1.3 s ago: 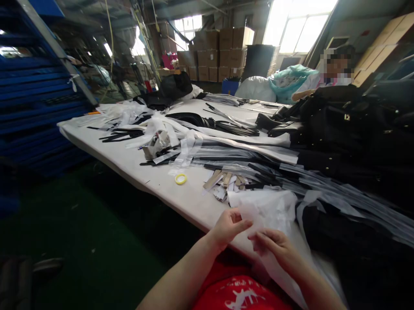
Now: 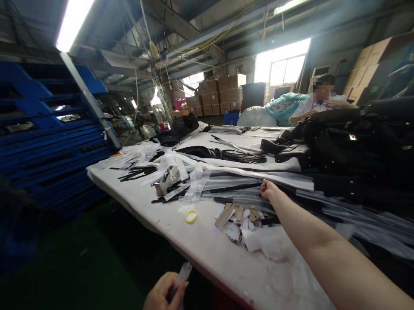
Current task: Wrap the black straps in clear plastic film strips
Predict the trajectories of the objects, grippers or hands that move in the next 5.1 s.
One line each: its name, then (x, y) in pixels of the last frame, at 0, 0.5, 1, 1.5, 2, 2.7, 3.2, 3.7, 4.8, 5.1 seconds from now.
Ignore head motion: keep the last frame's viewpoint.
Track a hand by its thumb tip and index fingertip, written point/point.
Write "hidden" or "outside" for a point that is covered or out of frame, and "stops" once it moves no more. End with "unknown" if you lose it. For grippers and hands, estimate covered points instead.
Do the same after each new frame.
clear plastic film strip: (174, 292) outside outside outside outside (227, 297) outside (246, 267) outside outside
long black strap: (261, 189) (252, 193) (273, 219) (314, 231) (286, 233) (272, 230) (266, 230) (269, 230) outside outside

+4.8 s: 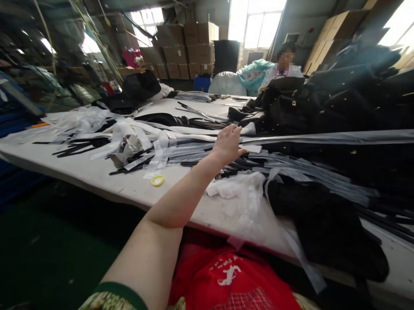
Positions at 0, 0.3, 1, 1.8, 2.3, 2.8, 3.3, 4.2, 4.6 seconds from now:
clear plastic film strip: (336, 137) (322, 170) hidden hidden hidden hidden hidden hidden hidden
long black strap: (330, 140) (317, 171) hidden hidden hidden hidden hidden hidden hidden
clear plastic film strip: hidden (271, 186) (259, 235) (241, 239) (240, 236) (212, 220) (204, 221) stops
left hand: (245, 151)/(243, 135) (265, 191)/(263, 193) (261, 216)/(258, 227) (232, 201)/(233, 204) (229, 204)/(223, 210) (203, 205)/(202, 210) (203, 208)/(201, 215) (209, 210)/(205, 217) (207, 212)/(205, 218)

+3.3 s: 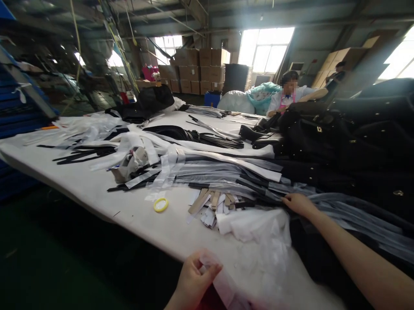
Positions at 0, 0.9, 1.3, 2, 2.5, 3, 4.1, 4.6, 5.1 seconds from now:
clear plastic film strip: (223, 284) (227, 277) (224, 280) (231, 300) outside outside outside (198, 295) outside
long black strap: hidden (275, 195) (276, 186) (269, 182) (244, 216) (247, 225) (253, 234) (258, 221) (252, 235)
left hand: (222, 262)/(216, 268) (228, 263)/(221, 270) (226, 266)/(220, 272) (227, 281)/(220, 282) (245, 284)/(239, 284) (249, 300)/(243, 297) (216, 276)/(204, 297) (212, 260)/(209, 278) (227, 259)/(222, 279)
right hand: (282, 198)/(285, 203) (273, 195)/(274, 196) (277, 188)/(277, 188) (270, 183)/(272, 184) (244, 228)/(229, 219) (236, 258)/(232, 256) (258, 220)/(244, 219) (241, 232)/(229, 227) (246, 233)/(230, 229)

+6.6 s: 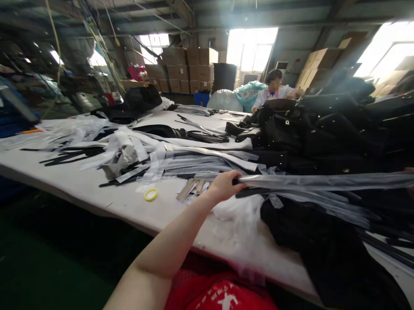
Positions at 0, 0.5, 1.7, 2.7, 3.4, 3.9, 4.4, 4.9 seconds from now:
clear plastic film strip: (330, 181) (293, 185) hidden hidden hidden hidden hidden hidden
long black strap: (320, 183) (287, 187) hidden hidden hidden hidden hidden hidden
clear plastic film strip: hidden hidden hidden hidden hidden (195, 251) (203, 264) (210, 254)
left hand: (246, 188)/(242, 183) (229, 211)/(228, 214) (249, 238)/(252, 241) (257, 245)/(256, 244) unknown

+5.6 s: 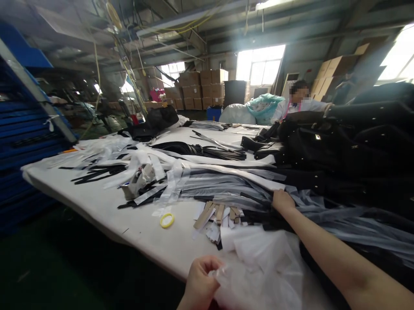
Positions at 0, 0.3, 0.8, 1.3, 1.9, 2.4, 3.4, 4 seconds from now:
clear plastic film strip: (226, 284) (226, 288) (221, 309) outside outside outside outside outside
long black strap: (272, 195) (275, 196) (277, 195) (269, 199) (250, 238) (267, 245) (266, 254) (260, 248)
left hand: (233, 271)/(223, 279) (230, 271)/(224, 280) (228, 281)/(222, 289) (223, 293)/(216, 301) (238, 308)/outside outside outside (222, 297)/outside
right hand: (268, 196)/(273, 194) (275, 198)/(278, 195) (277, 197)/(278, 197) (267, 202)/(268, 201) (238, 280)/(226, 277) (246, 260)/(241, 257) (248, 277)/(241, 274) (237, 264)/(226, 261)

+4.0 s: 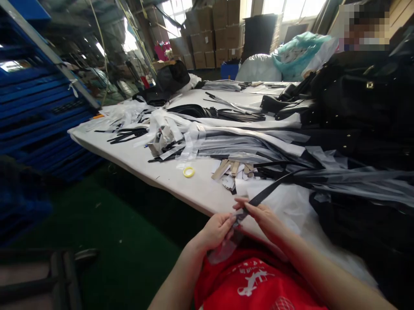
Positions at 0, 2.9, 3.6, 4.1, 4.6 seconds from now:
clear plastic film strip: (223, 248) outside hidden hidden hidden
long black strap: (270, 189) (402, 192) hidden hidden hidden
clear plastic film strip: hidden hidden (285, 214) (238, 223) (193, 265)
left hand: (235, 217)/(234, 231) (306, 206)/(307, 193) (272, 216)/(278, 209) (231, 242)/(220, 244) (187, 307)/(183, 278)
right hand: (248, 199)/(239, 199) outside (281, 233)/(267, 224) (247, 212)/(250, 220) (214, 227)/(221, 238)

